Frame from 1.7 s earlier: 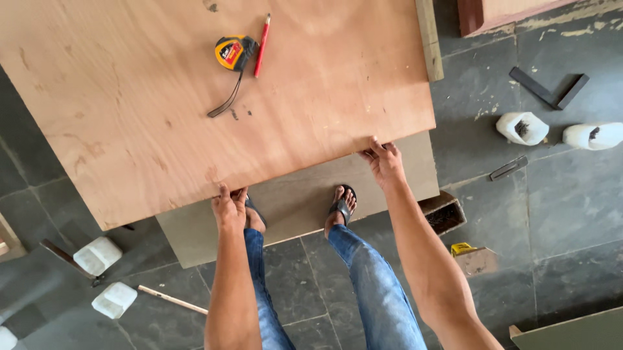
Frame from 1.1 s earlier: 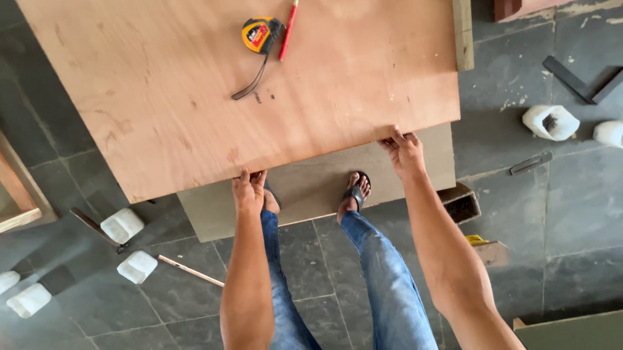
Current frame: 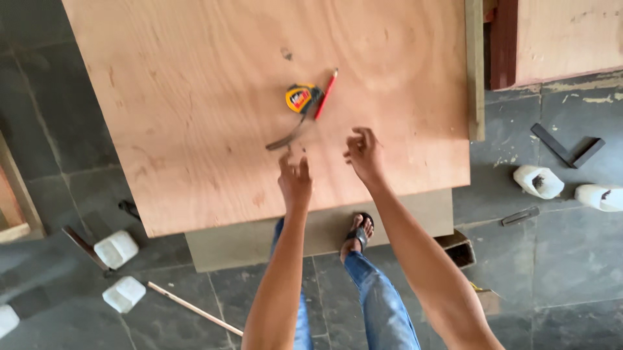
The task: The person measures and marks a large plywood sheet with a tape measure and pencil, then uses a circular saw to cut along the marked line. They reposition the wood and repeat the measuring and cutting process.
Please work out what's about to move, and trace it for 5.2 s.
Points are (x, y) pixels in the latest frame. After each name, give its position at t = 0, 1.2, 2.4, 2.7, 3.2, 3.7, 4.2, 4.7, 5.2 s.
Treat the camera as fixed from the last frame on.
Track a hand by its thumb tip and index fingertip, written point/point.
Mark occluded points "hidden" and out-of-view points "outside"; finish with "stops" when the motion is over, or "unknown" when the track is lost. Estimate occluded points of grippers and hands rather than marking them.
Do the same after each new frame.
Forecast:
left hand: (304, 159)/(292, 152) (412, 345)/(419, 305) outside outside outside outside outside outside outside
right hand: (349, 137)/(353, 130) (442, 293)/(423, 262) outside outside outside outside outside outside unknown

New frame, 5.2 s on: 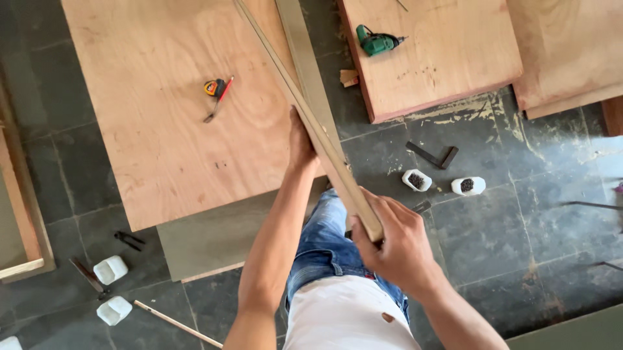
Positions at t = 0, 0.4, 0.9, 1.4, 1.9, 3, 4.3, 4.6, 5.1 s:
long brown wooden strip: (310, 126) (266, 119) outside (80, 149) (185, 205) (180, 186) (177, 186) (172, 187) (161, 189)
left hand: (292, 106)/(316, 105) (261, 120)/(261, 114) outside outside/(3, 80) (156, 236)/(165, 235) (142, 178)/(155, 174) (138, 187)/(152, 181) stops
right hand: (356, 219)/(357, 188) (242, 215)/(247, 181) (103, 172)/(116, 137) (181, 242)/(193, 250) (146, 259)/(148, 270) (97, 211)/(110, 218) (108, 209)/(119, 213) (110, 211)/(119, 214) (111, 213)/(120, 215)

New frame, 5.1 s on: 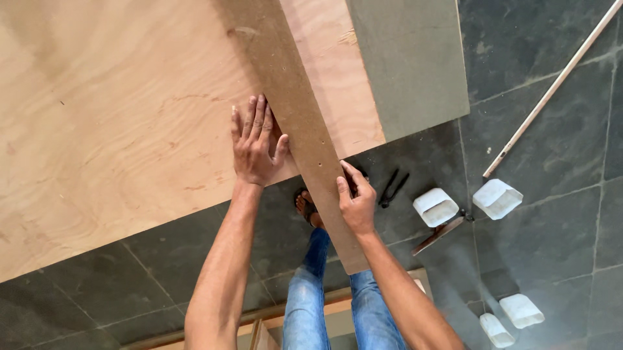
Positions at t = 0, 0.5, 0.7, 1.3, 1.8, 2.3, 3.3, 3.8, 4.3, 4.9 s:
long brown wooden strip: (290, 102) (291, 103) (292, 102) (291, 102) (293, 108) (256, 21) outside outside outside outside
left hand: (284, 134)/(269, 103) (284, 133)/(268, 102) (284, 132)/(267, 102) (286, 132)/(268, 101) (276, 89)/(255, 57) (275, 49)/(258, 6) outside outside outside outside
right hand: (340, 178)/(343, 163) (340, 176)/(342, 161) (340, 176)/(342, 161) (339, 175)/(341, 160) (339, 176)/(344, 169) (345, 183)/(355, 176) outside outside outside outside

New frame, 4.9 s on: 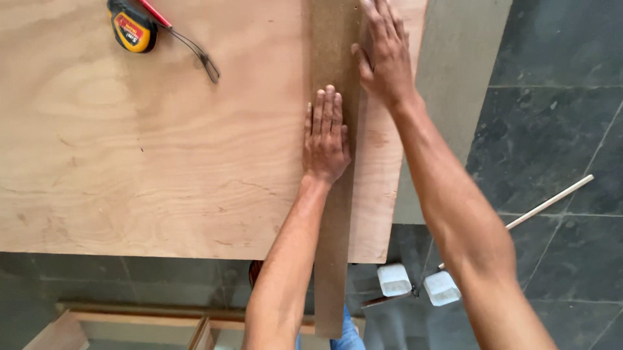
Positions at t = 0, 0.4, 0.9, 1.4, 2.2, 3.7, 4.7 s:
long brown wooden strip: (336, 107) (340, 106) (347, 162) stops
red pencil: (156, 14) (156, 14) (156, 14) outside (392, 134) (346, 244) hidden
left hand: (343, 125)/(336, 93) (338, 129)/(330, 99) (224, 140)/(209, 116) (220, 134)/(205, 106) (333, 178)/(331, 132) (324, 178)/(326, 131) (143, 349)/(162, 322)
right hand: (358, 48)/(365, 2) (343, 164)/(343, 140) (265, 145)/(261, 117) outside (377, 122)/(378, 117) (334, 243)/(336, 234) outside

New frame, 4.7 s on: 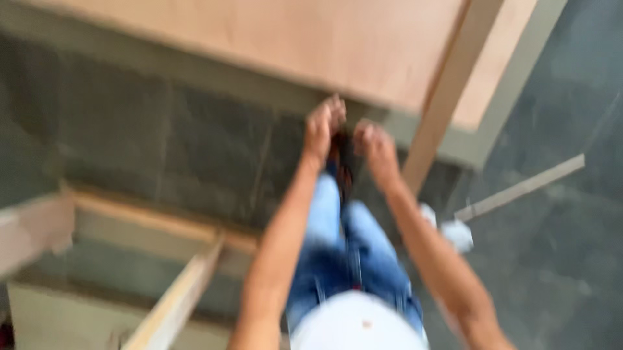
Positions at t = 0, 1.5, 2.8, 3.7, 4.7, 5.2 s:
left hand: (326, 106)/(337, 97) outside outside outside unknown
right hand: (368, 129)/(357, 132) outside outside outside outside outside

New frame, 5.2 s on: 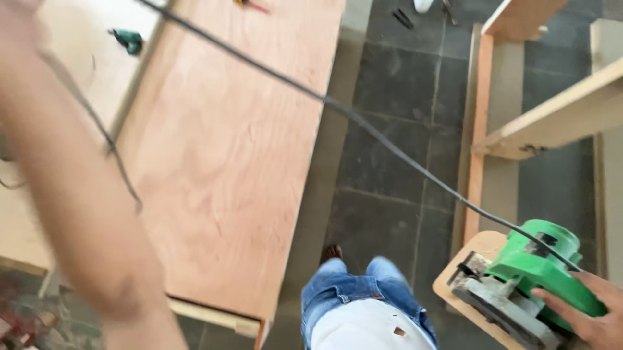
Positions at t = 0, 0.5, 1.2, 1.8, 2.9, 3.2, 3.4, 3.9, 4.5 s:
green circular saw: (516, 287) outside outside outside outside outside stops
black power cord: (269, 155) outside outside outside stops
right hand: (552, 309)/(533, 288) (530, 50)/(529, 31) outside outside outside outside outside outside outside

